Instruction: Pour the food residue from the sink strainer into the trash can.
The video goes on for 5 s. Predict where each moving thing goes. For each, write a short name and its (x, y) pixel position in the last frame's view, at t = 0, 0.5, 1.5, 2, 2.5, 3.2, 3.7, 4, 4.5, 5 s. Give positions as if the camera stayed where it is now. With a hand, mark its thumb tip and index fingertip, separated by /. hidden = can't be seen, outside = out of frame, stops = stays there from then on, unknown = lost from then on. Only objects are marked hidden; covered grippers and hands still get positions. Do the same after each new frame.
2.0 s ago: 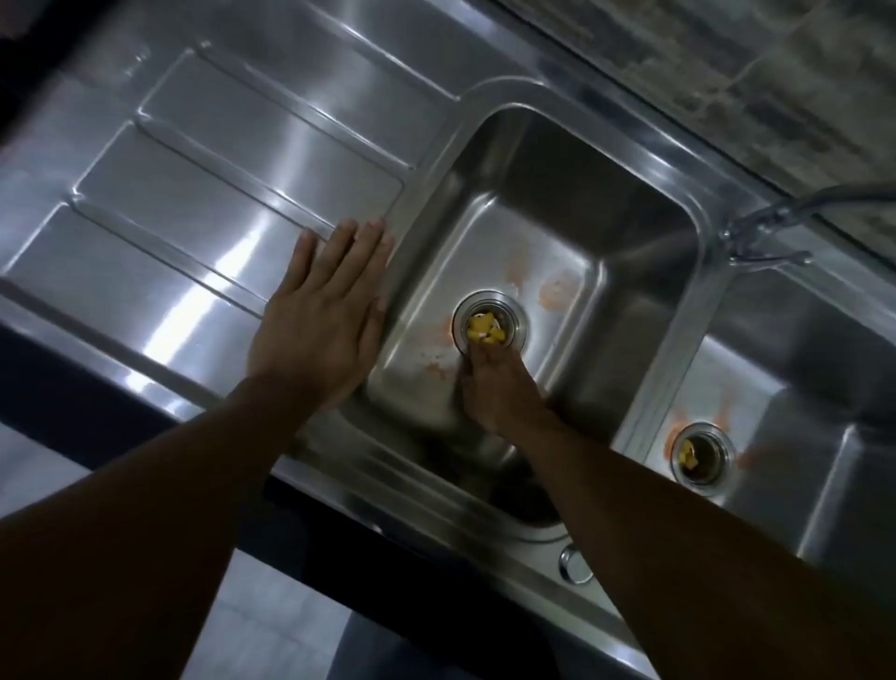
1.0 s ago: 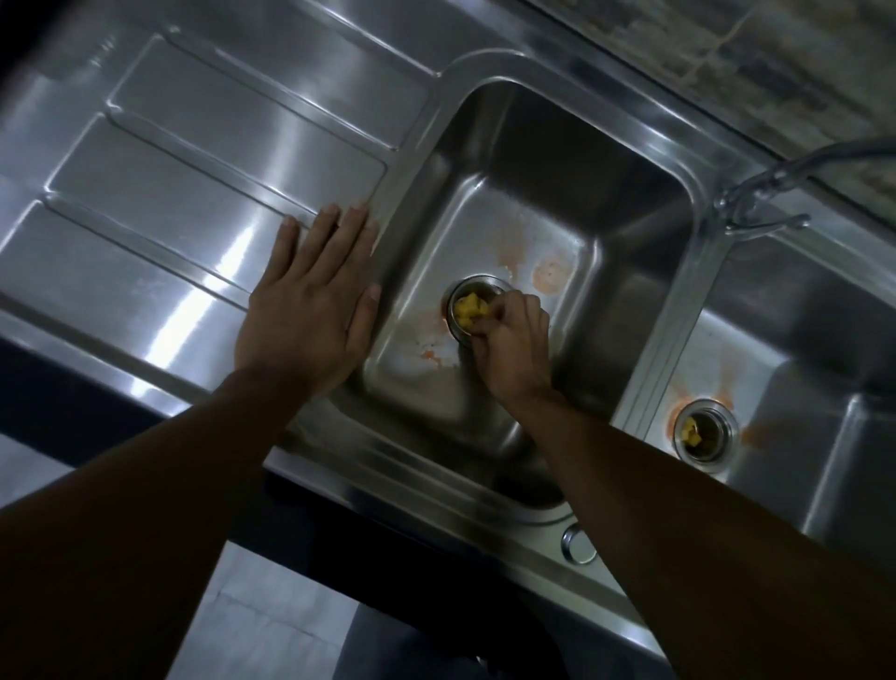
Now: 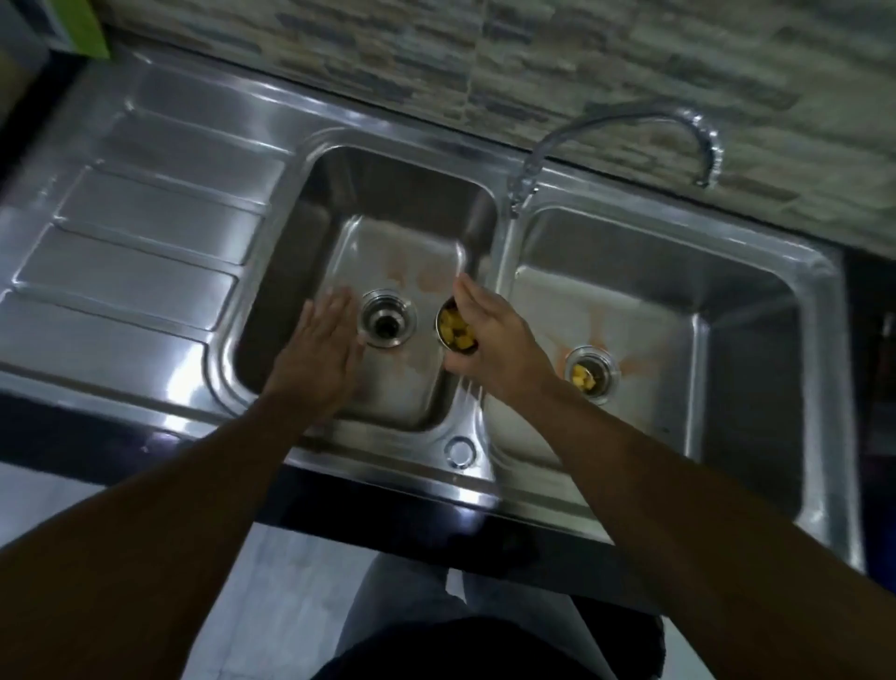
small metal sink strainer basket: (459, 327) (572, 367) (545, 403) stops
small metal sink strainer basket: (587, 376) (587, 376) (587, 376) (587, 376) (589, 374) (601, 382) (613, 418) (608, 421) (611, 421) (617, 421)
left hand: (361, 336)/(352, 298) (513, 342)/(502, 297) (531, 317)/(525, 282) (534, 316)/(527, 279) (533, 315)/(526, 280) (531, 315)/(525, 281) (525, 316)/(519, 282) (525, 315)/(519, 281) (525, 316)/(520, 281) (550, 343)/(537, 296)
right hand: (446, 355)/(459, 277) (555, 392)/(572, 328) (536, 418)/(551, 365) (591, 403)/(589, 390) (589, 402)/(589, 386) (595, 401)/(603, 383) (607, 440)/(615, 391) (607, 445)/(613, 398) (614, 444)/(622, 384) (667, 438)/(668, 404)

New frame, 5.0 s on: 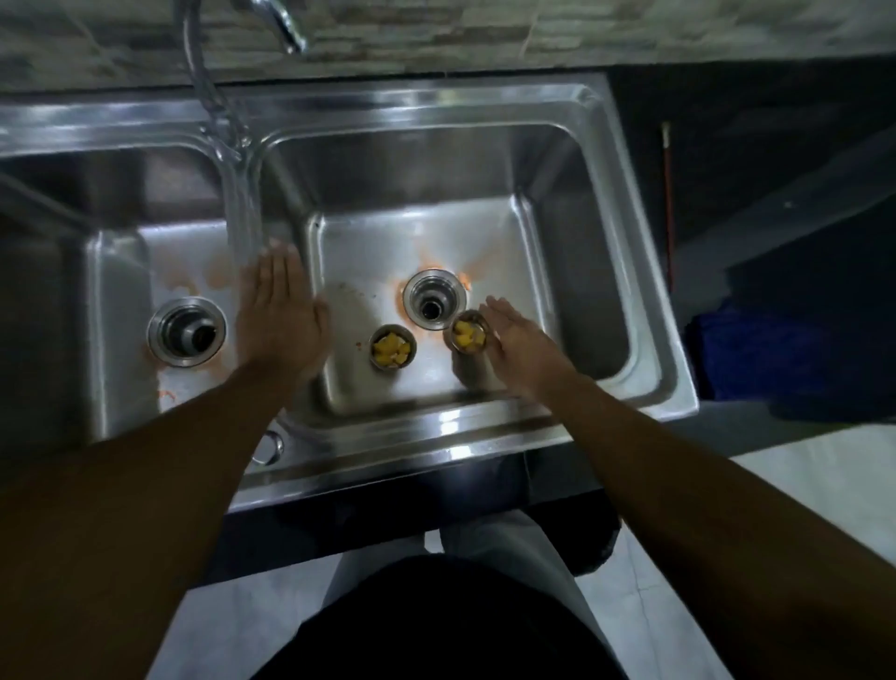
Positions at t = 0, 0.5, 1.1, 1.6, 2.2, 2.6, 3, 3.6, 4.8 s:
small metal sink strainer basket: (392, 348) (392, 348) (392, 348) (392, 348) (392, 348) (395, 347) (401, 340) (571, 388) (624, 509)
thin red paintbrush: (669, 206) (669, 206) (666, 210) (604, 241) (476, 385) (469, 387) (468, 390) (699, 470) (661, 603)
left hand: (319, 292)/(287, 248) (511, 379)/(489, 351) (502, 375)/(492, 344) (493, 373)/(487, 349) (405, 366)/(363, 334) (399, 380)/(387, 319) (411, 370)/(403, 320) (591, 430)/(582, 360) (612, 529)/(635, 493)
right hand: (489, 336)/(484, 301) (651, 230)/(634, 216) (661, 218)/(673, 208) (613, 243)/(598, 209) (460, 365)/(448, 344) (456, 367)/(452, 349) (460, 371)/(455, 356) (702, 446)/(703, 417) (656, 569)/(658, 555)

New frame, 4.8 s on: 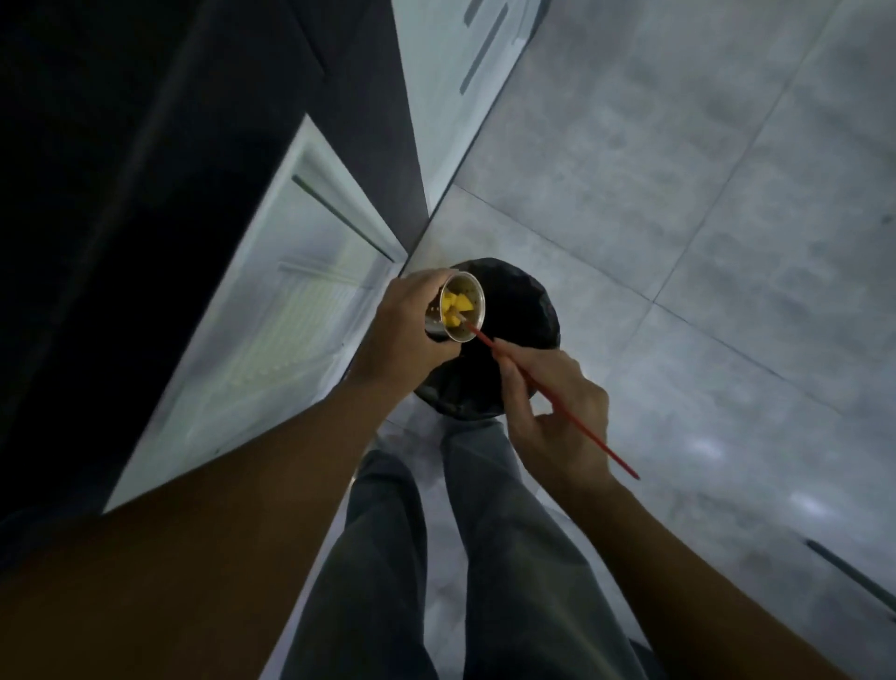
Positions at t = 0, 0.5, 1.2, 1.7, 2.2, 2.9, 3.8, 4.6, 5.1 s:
small metal sink strainer basket: (456, 306) (455, 338) (459, 337) (458, 331) (458, 336) (458, 341) (466, 341) (463, 337) (466, 347)
thin red paintbrush: (552, 400) (547, 404) (546, 388) (548, 384) (543, 381) (541, 377) (543, 371) (563, 377) (581, 381)
left hand: (458, 347)/(446, 276) (452, 369)/(451, 307) (457, 365)/(456, 306) (457, 358)/(457, 302) (461, 367)/(455, 311) (462, 369)/(454, 316) (468, 368)/(461, 319) (461, 363)/(461, 321) (470, 379)/(457, 327)
right hand: (511, 365)/(502, 341) (518, 378)/(518, 361) (516, 364)/(515, 350) (519, 363)/(515, 350) (513, 362)/(509, 348) (511, 357)/(505, 342) (510, 357)/(503, 347) (530, 363)/(524, 354) (550, 365)/(544, 354)

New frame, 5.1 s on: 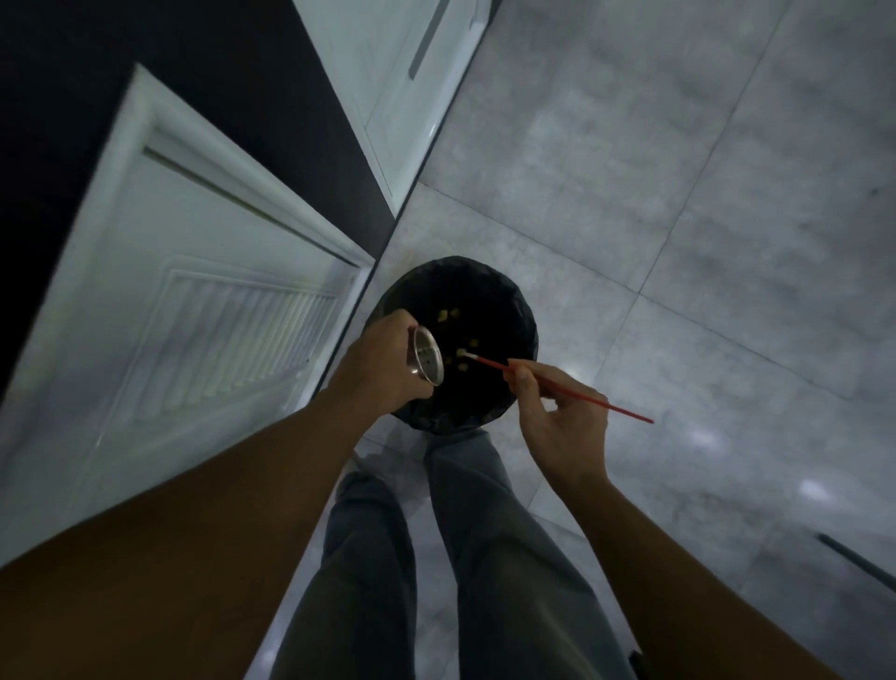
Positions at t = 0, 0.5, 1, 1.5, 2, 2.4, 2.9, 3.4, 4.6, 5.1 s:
small metal sink strainer basket: (424, 356) (356, 408) hidden outside outside outside outside outside outside hidden
small metal sink strainer basket: hidden outside outside outside outside outside outside outside (335, 382) (418, 364)
thin red paintbrush: (556, 387) (605, 435) hidden outside outside outside outside outside (681, 523) (520, 429)
left hand: (434, 391)/(417, 333) (399, 505)/(354, 328) unknown
right hand: (519, 370)/(512, 358) (566, 392)/(509, 362) unknown

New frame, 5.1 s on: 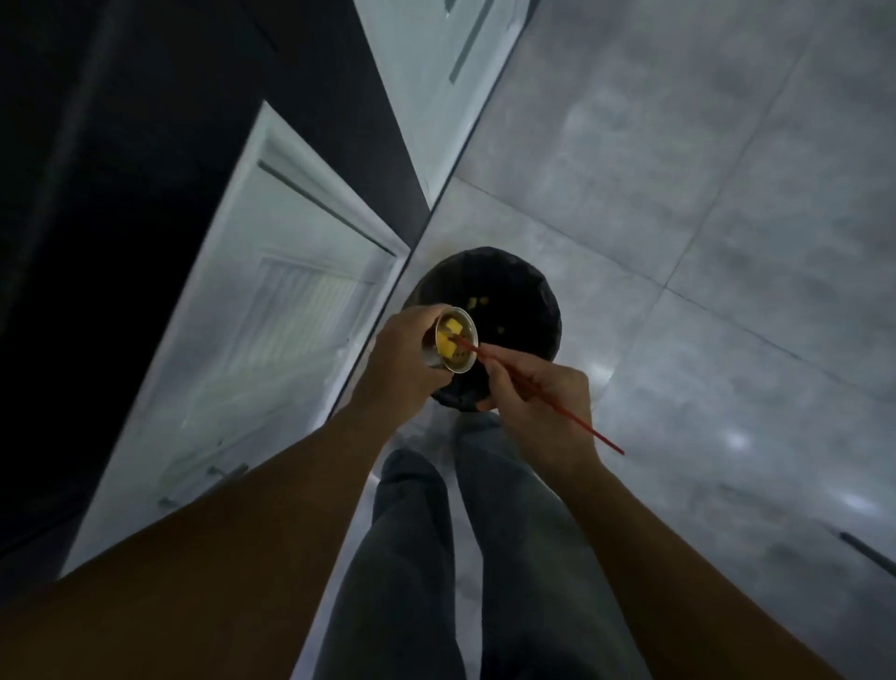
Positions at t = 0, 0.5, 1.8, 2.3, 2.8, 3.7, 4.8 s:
small metal sink strainer basket: (452, 341) (465, 334) (459, 336) (464, 338) (464, 340) (466, 352) outside
thin red paintbrush: (539, 395) (535, 375) (538, 381) (542, 376) (542, 379) (601, 388) hidden
left hand: (455, 370)/(446, 309) (467, 358)/(460, 305) (463, 361)/(455, 308) (464, 362)/(460, 308) (464, 363)/(464, 307) (476, 386)/(455, 327) (142, 569)/outside
right hand: (494, 363)/(480, 345) (499, 354)/(488, 340) (507, 355)/(495, 343) (502, 357)/(492, 349) (499, 358)/(487, 351) (562, 362)/(549, 351) unknown

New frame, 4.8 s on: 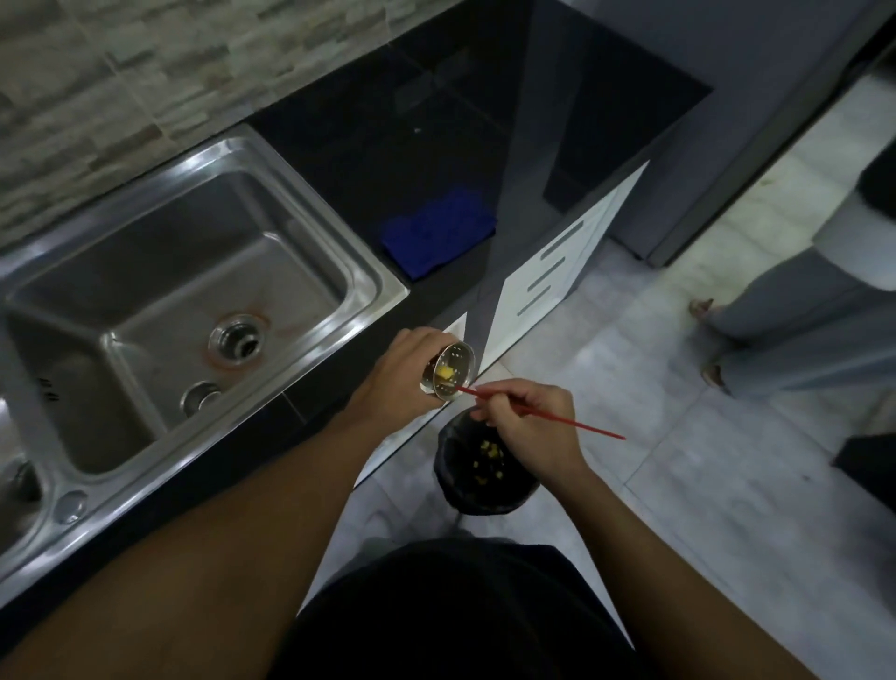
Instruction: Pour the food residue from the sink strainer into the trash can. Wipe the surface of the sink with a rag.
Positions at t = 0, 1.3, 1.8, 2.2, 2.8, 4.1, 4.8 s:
small metal sink strainer basket: (447, 370) (492, 425) (456, 345) (267, 293) (280, 352) stops
thin red paintbrush: (536, 412) (579, 466) (580, 373) (360, 310) (299, 303) (303, 253) (330, 180)
left hand: (453, 401)/(458, 344) (487, 448)/(495, 407) (471, 375)/(458, 329) (295, 315)/(255, 270) (296, 368)/(274, 340) (299, 336)/(293, 342) (310, 334)/(308, 335)
right hand: (493, 392)/(473, 389) (557, 451)/(545, 444) (561, 349)/(546, 336) (347, 290)/(334, 270) (304, 301)/(299, 286) (302, 254)/(290, 230) (343, 180)/(317, 163)

